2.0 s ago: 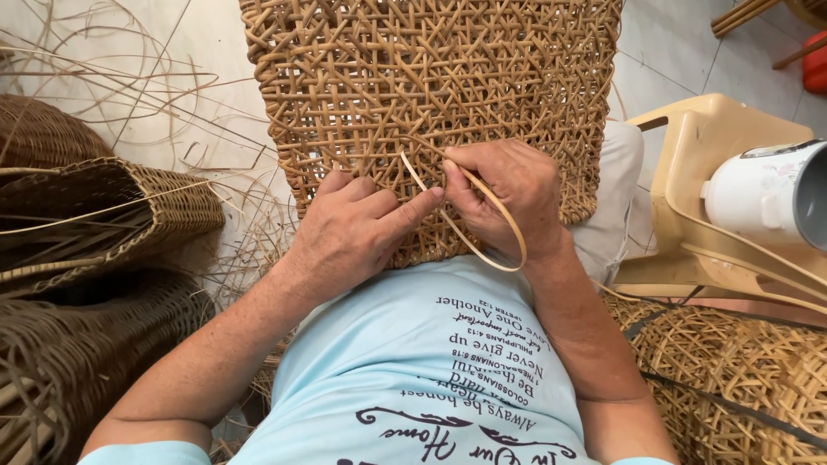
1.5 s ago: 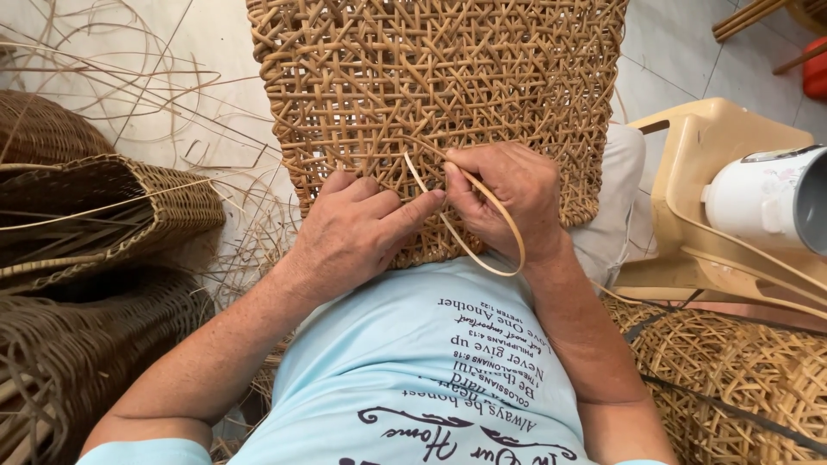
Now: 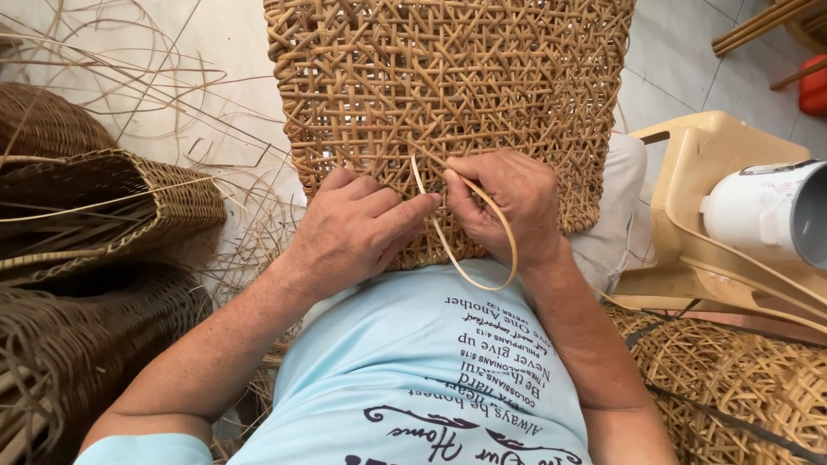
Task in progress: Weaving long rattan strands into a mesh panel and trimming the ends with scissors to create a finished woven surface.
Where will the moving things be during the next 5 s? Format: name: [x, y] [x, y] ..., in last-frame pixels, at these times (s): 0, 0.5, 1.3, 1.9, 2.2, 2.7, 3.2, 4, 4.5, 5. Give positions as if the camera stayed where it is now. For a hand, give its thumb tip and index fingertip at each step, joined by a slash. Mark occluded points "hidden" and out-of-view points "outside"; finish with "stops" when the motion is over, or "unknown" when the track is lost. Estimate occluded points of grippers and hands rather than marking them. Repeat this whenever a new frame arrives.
long thin rattan strand: [513, 269] [521, 267] [545, 256] [554, 251] [550, 252] [521, 259] [510, 236] [509, 220] [502, 225] [480, 274]
left hand: [419, 224]/[434, 198] [418, 226]/[432, 198] [355, 155]/[264, 66] [362, 155]/[288, 66] [362, 157]/[290, 68] [362, 157]/[274, 62] [362, 160]/[276, 66] [363, 161]/[278, 66] stops
right hand: [455, 176]/[452, 170] [457, 172]/[452, 167] [467, 163]/[467, 158] [471, 164]/[472, 159] [468, 168]/[464, 164] [451, 174]/[454, 180] [441, 161]/[446, 160] [445, 135]/[453, 142] [436, 145]/[445, 150] [425, 182]/[425, 189]

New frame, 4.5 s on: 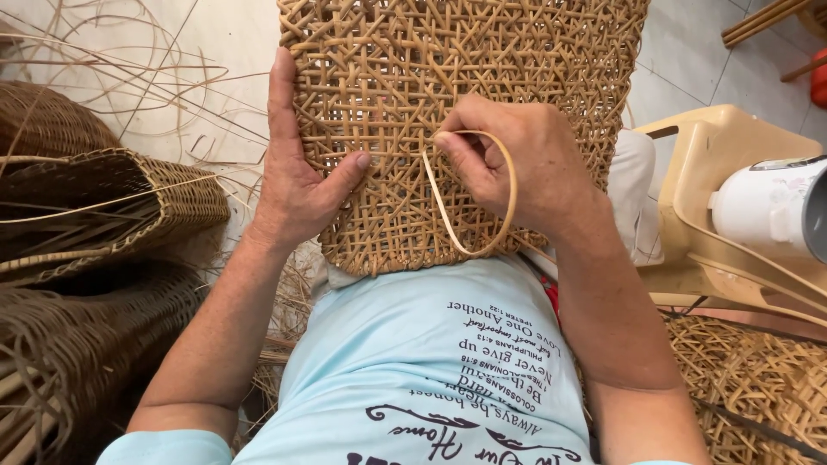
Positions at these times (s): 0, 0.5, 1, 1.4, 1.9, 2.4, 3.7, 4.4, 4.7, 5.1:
long thin rattan strand: [508, 223] [485, 272] [476, 286] [468, 285] [545, 284] [524, 297] [545, 252] [541, 242] [539, 239] [532, 242]
left hand: [369, 158]/[284, 60] [368, 158]/[288, 62] [378, 149]/[374, 109] [372, 144]/[384, 118] [370, 201]/[392, 177] [359, 261]/[380, 239] [434, 252]/[447, 186] stops
right hand: [442, 142]/[451, 147] [431, 179]/[430, 186] [437, 192]/[435, 196] [434, 190]/[434, 199] [466, 235]/[465, 224] [443, 247]/[441, 248] [466, 175]/[465, 183] [459, 158]/[460, 176] [456, 150]/[462, 170] [450, 144]/[454, 162]

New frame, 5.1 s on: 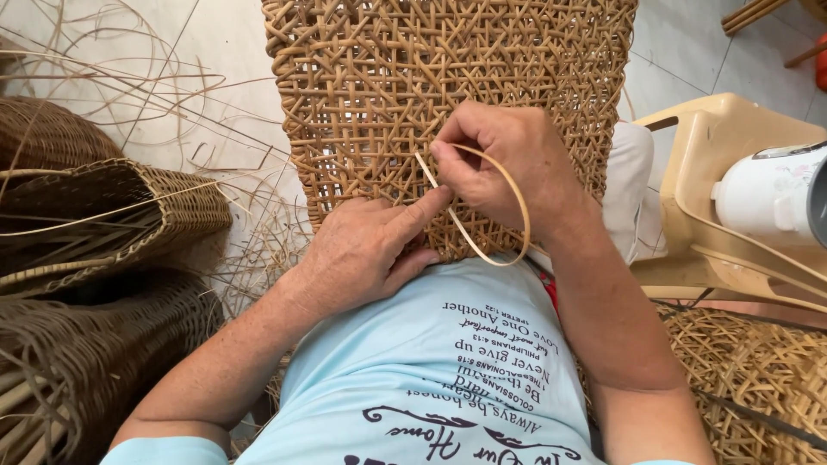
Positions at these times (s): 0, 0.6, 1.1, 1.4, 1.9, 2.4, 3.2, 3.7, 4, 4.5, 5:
long thin rattan strand: [526, 236] [540, 230] [520, 216] [497, 223] [482, 222] [482, 271] [456, 265] [457, 263] [452, 260] stops
left hand: [432, 254]/[445, 185] [431, 254]/[445, 184] [433, 256]/[444, 186] [432, 255]/[441, 192] [436, 257]/[433, 201] [422, 260]/[437, 219] [374, 139]/[372, 114] [380, 141]/[378, 113] [374, 141]/[374, 112] [370, 132]/[376, 115] [372, 134]/[372, 123]
right hand: [440, 140]/[445, 159] [448, 141]/[449, 159] [437, 135]/[444, 145] [426, 128]/[432, 140] [424, 136]/[433, 149] [416, 195]/[437, 191] [409, 186]/[421, 200] [408, 188]/[414, 195] [403, 186]/[415, 195] [404, 182]/[421, 204] [404, 181]/[422, 204]

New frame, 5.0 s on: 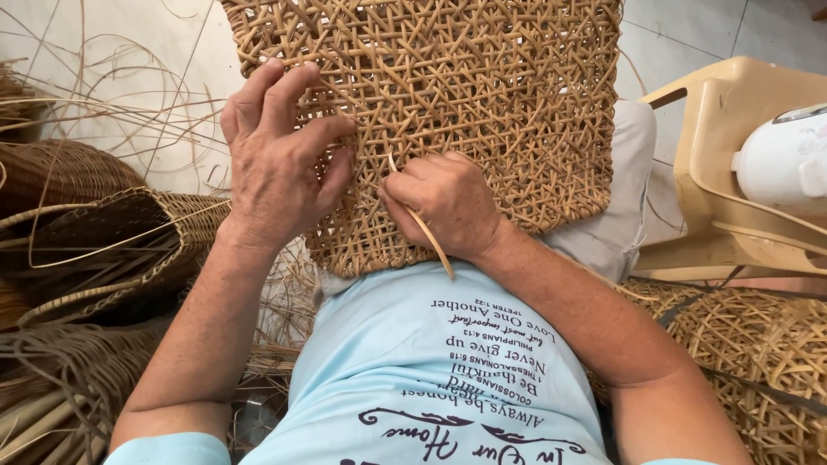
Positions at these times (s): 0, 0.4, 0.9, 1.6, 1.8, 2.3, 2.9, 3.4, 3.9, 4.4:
left hand: [349, 140]/[347, 130] [347, 144]/[345, 136] [343, 147]/[343, 132] [348, 137]/[345, 125] [347, 140]/[344, 131] [339, 148]/[341, 132] [338, 147]/[345, 133] [337, 152]/[346, 131] [343, 149]/[343, 131] [351, 143]/[344, 127]
right hand: [387, 183]/[407, 204] [386, 199]/[397, 200] [392, 190]/[396, 195] [389, 191]/[395, 194] [392, 188]/[397, 195] [391, 189]/[394, 194] [391, 194]/[387, 188] [392, 191]/[388, 187] [392, 187]/[395, 193] [393, 191]/[392, 193]

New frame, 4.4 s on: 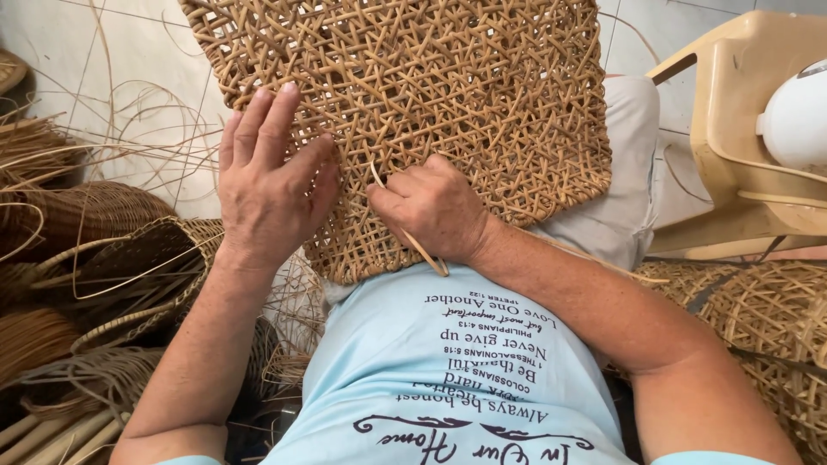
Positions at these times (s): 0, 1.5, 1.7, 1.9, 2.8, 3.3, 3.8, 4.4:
long thin rattan strand: [430, 260] [428, 253] [424, 259] [429, 258] [433, 251] [441, 244] [447, 247] [439, 247]
left hand: [334, 152]/[325, 137] [321, 157]/[326, 143] [322, 156]/[326, 143] [325, 154]/[326, 144] [332, 158]/[318, 144] [335, 174]/[309, 150] [338, 167]/[324, 133] [337, 159]/[334, 133]

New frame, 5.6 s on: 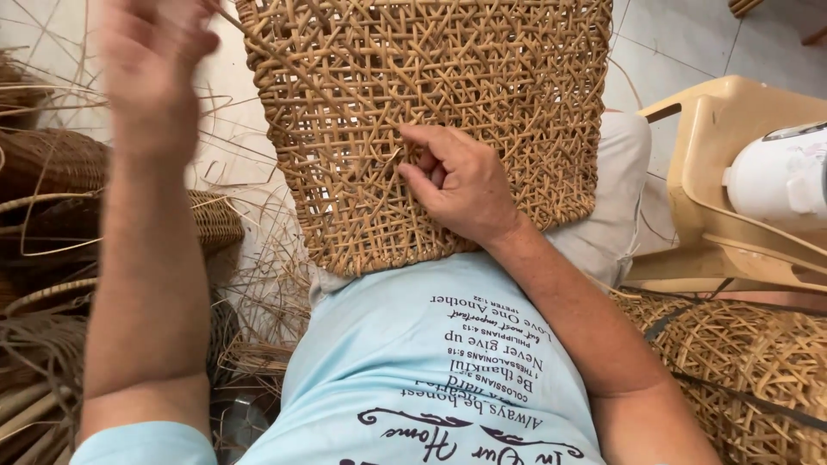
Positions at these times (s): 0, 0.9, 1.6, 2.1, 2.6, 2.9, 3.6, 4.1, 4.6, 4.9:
long thin rattan strand: [308, 81] [337, 94] [345, 94] [351, 94] [350, 101] [350, 100] [358, 108] [385, 123] [394, 80] [371, 80]
woven rattan mesh panel: [430, 110] [428, 111] [442, 109] [447, 107] [452, 112] [442, 113] [455, 114] [447, 116] [456, 110] [458, 111]
left hand: [243, 40]/outside outside unknown
right hand: [407, 166]/[401, 131] [389, 144]/[396, 142] [397, 133]/[415, 152] [389, 138]/[398, 137] [391, 137]/[393, 143] [391, 144]/[386, 144] [400, 138]/[405, 149] [405, 133]/[407, 137] [397, 138]/[405, 144] [399, 153]/[405, 155]

